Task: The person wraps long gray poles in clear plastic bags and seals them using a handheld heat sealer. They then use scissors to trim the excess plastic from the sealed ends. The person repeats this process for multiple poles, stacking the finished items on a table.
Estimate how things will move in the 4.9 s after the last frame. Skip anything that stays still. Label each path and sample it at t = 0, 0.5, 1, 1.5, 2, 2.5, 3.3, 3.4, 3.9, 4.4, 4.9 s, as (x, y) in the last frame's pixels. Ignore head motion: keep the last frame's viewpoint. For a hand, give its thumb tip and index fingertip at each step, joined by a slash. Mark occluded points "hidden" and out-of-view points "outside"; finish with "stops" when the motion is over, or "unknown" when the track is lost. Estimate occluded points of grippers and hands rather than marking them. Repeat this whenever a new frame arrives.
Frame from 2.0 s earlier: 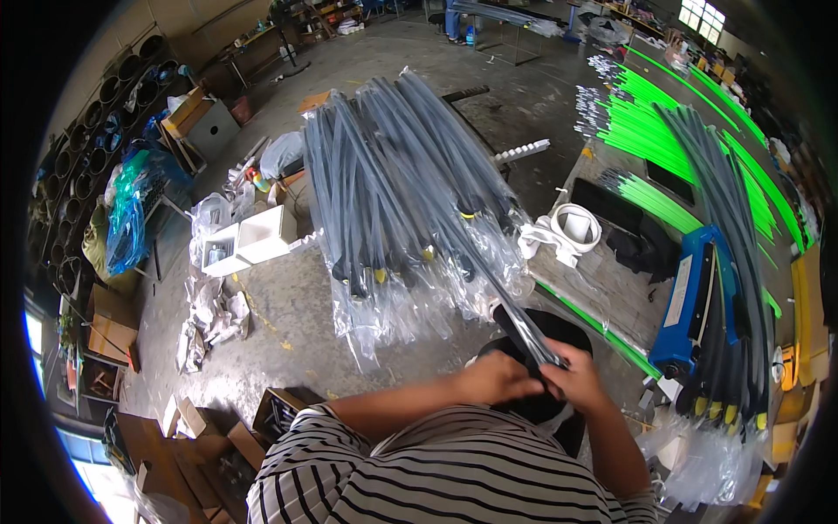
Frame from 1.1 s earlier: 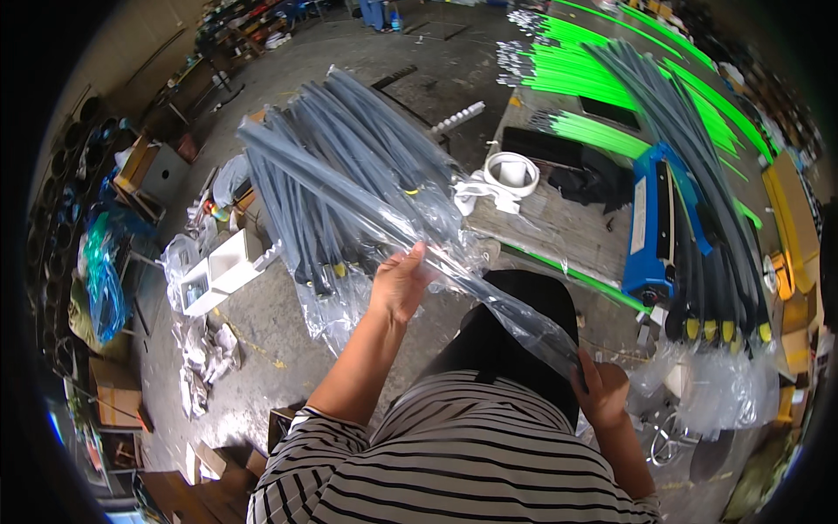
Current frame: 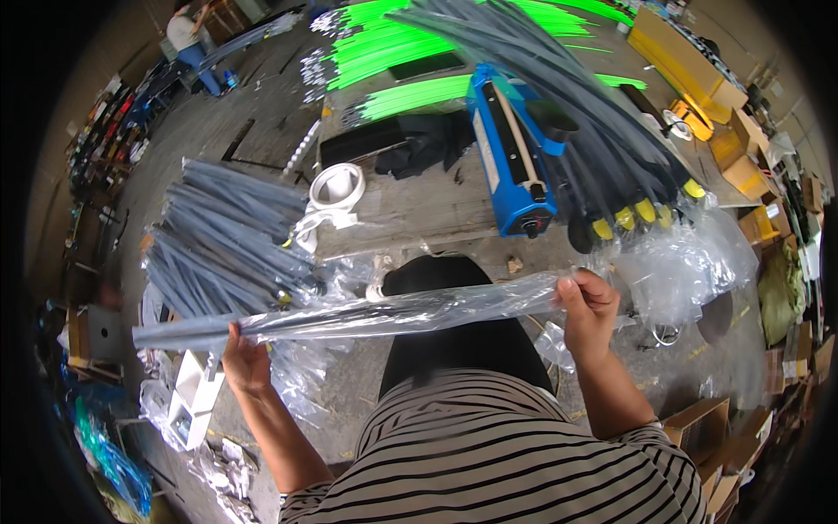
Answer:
long gray pole in clear plastic sleeve: (360, 317) (372, 320) (351, 306) (370, 319) (344, 316) (270, 314) (297, 309) (305, 310) (331, 290) (349, 191) (363, 166)
left hand: (228, 322)/(235, 319) (217, 333)/(223, 329) (211, 336)/(217, 334) (213, 332)/(217, 328) (216, 327)/(221, 319) (245, 309)/(249, 307) (290, 299)/(289, 300) (271, 304)/(272, 300) (259, 302)/(260, 294) (334, 184)/(332, 185) (358, 158)/(356, 162)
right hand: (563, 281)/(559, 284) (558, 305)/(563, 270) (617, 251)/(601, 239) (617, 242)/(606, 241) (633, 242)/(623, 268) (528, 257)/(501, 249) (530, 258)/(512, 245) (555, 256)/(536, 250) (549, 217)/(545, 216) (596, 149)/(601, 163) (607, 134)/(616, 133)

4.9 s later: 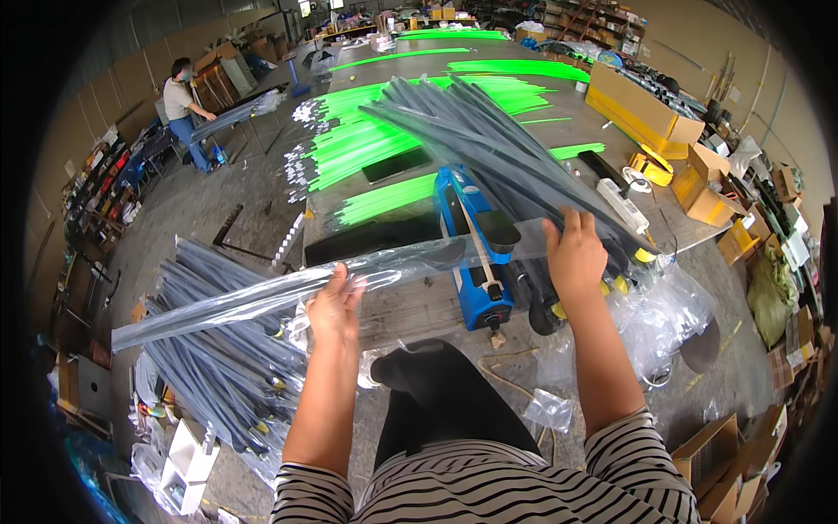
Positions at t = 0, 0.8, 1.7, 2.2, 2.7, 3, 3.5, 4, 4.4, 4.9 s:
long gray pole in clear plastic sleeve: (343, 278) (339, 269) (338, 273) (300, 334) (534, 200) (607, 116) hidden hidden hidden hidden
long gray pole with yellow tag in clear sleeve: hidden hidden hidden hidden hidden hidden hidden (224, 371) (226, 376) (252, 391)
left hand: (339, 267)/(338, 270) (338, 260)/(335, 263) (340, 263)/(336, 265) (291, 325)/(289, 316) (393, 394)/(391, 372) (357, 397)/(361, 387) (345, 406)/(351, 404) (285, 395)/(280, 404) (296, 401)/(296, 405) (412, 419)/(407, 418)
right hand: (557, 223)/(566, 219) (527, 280)/(510, 258) (514, 299)/(502, 277) (491, 377)/(485, 361) (655, 328)/(656, 290) (696, 232)/(692, 216) (673, 251)/(667, 240) (662, 334)/(653, 338) (459, 383)/(450, 379) (365, 401)/(368, 404)

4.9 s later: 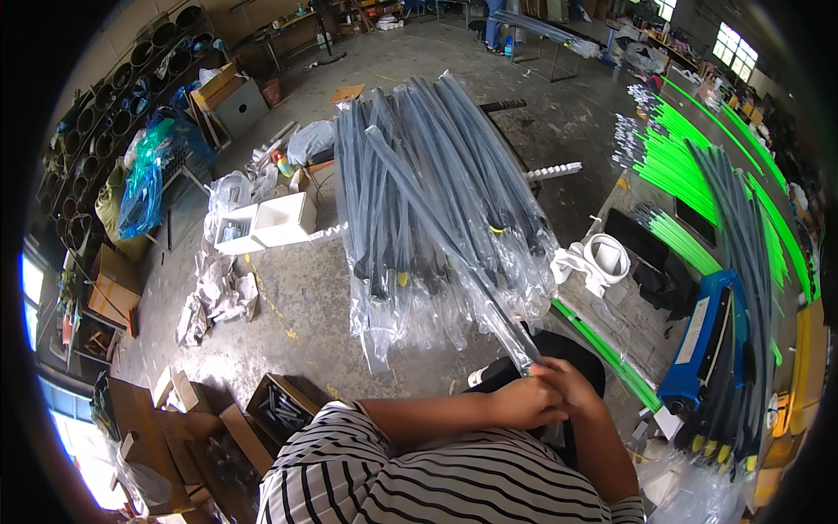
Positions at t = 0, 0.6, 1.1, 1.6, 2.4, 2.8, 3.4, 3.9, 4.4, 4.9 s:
long gray pole with yellow tag in clear sleeve: (454, 255) (480, 290) (498, 312) (535, 355) (576, 340) (521, 289) (547, 306) (606, 307) (634, 268) (634, 257)
left hand: (561, 413)/(554, 407) (467, 266)/(479, 273) (458, 267)/(467, 270) (385, 227)/(395, 230) (409, 229)/(412, 232) (498, 271)/(502, 277) (540, 298)/(542, 295) (562, 274)/(562, 268) (639, 266)/(629, 261) (649, 266)/(639, 265)
right hand: (541, 363)/(532, 363) (618, 455)/(605, 464) (643, 443)/(621, 424) (658, 451)/(654, 452) (669, 437)/(659, 392) (676, 403)/(668, 388) (689, 416)/(688, 397) (721, 394)/(710, 392) (743, 374)/(737, 388) (751, 394)/(763, 376)

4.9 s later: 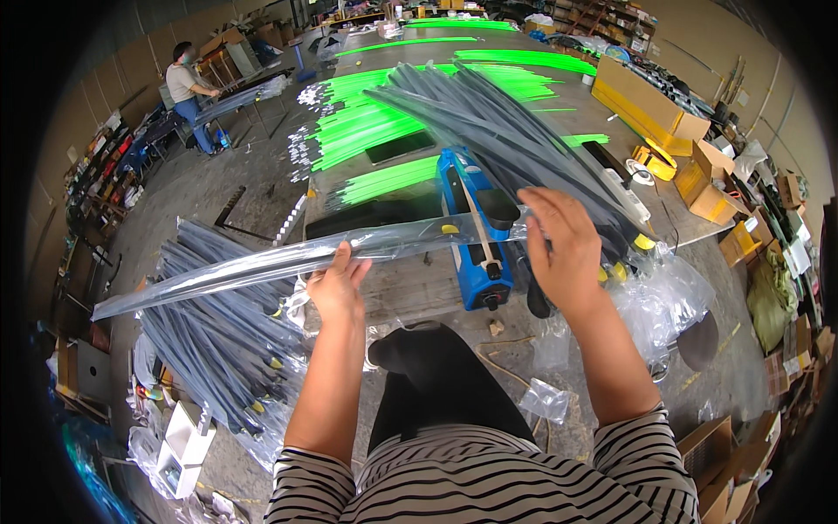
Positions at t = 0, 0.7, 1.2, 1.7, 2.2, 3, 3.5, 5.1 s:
long gray pole with yellow tag in clear sleeve: (327, 252) (332, 245) (338, 248) (312, 262) (326, 315) hidden hidden hidden
long gray pole with yellow tag in clear sleeve: hidden hidden hidden hidden hidden hidden (235, 325) (280, 345)
left hand: (344, 243)/(341, 249) (349, 239)/(346, 240) (350, 240)/(345, 243) (327, 256)/(323, 256) (349, 336)/(355, 319) (335, 382)/(332, 384) (323, 352)/(312, 365) (259, 351)/(270, 348)
right hand: (539, 221)/(530, 196) (521, 263)/(508, 248) (521, 270)/(505, 260) (546, 280)/(539, 257) (478, 375)/(444, 334) (667, 213)/(664, 204) (656, 264)/(656, 253) (506, 402)/(496, 390)

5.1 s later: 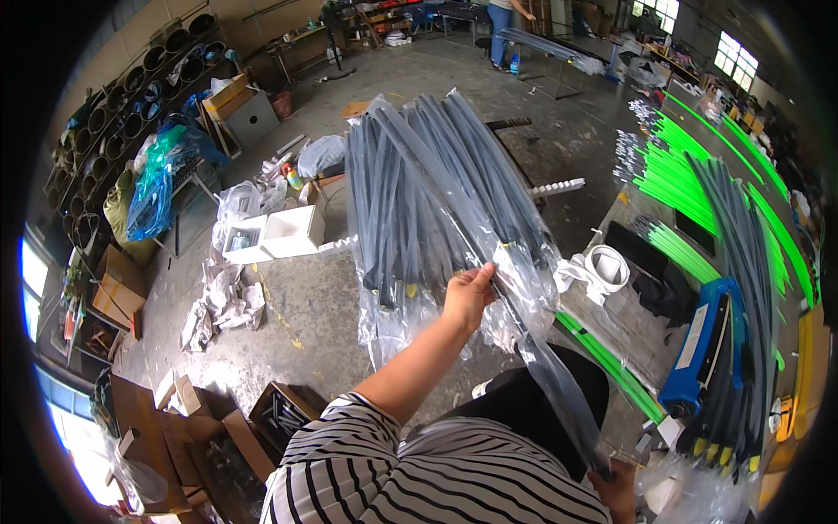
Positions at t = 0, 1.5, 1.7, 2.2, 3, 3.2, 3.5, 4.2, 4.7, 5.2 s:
long gray pole with yellow tag in clear sleeve: (484, 269) (477, 307) (462, 349) (503, 358) (531, 310) (522, 306) (517, 299) (535, 335) (513, 312) (530, 310)
left hand: (491, 265)/(500, 272) (437, 230)/(454, 237) (341, 233)/(358, 231) (347, 226)/(360, 222) (429, 248)/(450, 250) (436, 243)/(456, 243) (463, 254)/(481, 252) (443, 241)/(457, 234) (418, 225)/(430, 212) (439, 221)/(452, 213)
right hand: (591, 478)/(595, 464) (601, 480)/(603, 472) (668, 436)/(629, 428) (701, 456)/(697, 458) (691, 434)/(687, 424) (721, 432)/(716, 408) (704, 437)/(702, 417) (715, 442)/(706, 435) (712, 419)/(708, 418) (717, 414)/(708, 421)

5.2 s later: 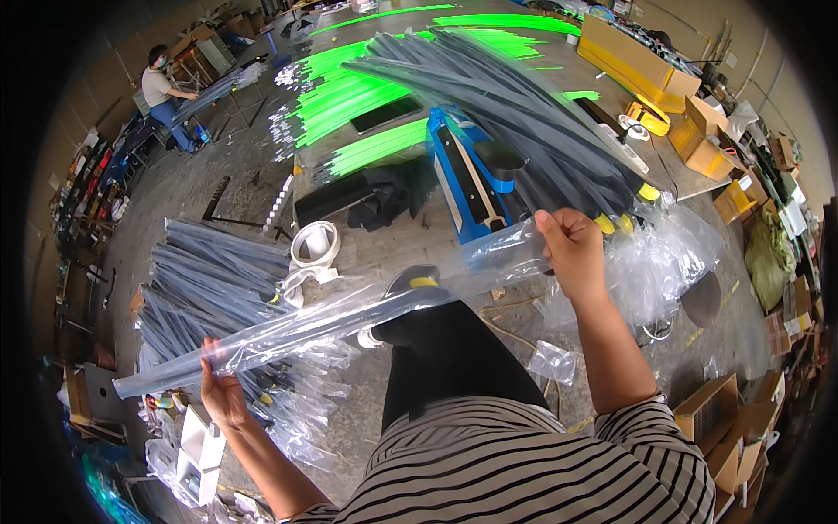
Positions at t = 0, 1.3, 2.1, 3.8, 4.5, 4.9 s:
long gray pole with yellow tag in clear sleeve: (338, 317) (327, 236) (327, 239) (565, 45) hidden hidden
left hand: (201, 361)/(205, 343) (230, 267)/(240, 257) (230, 266)/(240, 256) (267, 344)/(284, 334) (302, 350)/(296, 364) (299, 338)/(298, 351)
right hand: (538, 219)/(541, 231) (531, 201)/(516, 185) (523, 222)/(512, 215) (670, 164)/(663, 139) (644, 271)/(636, 249) (450, 351)/(434, 345)

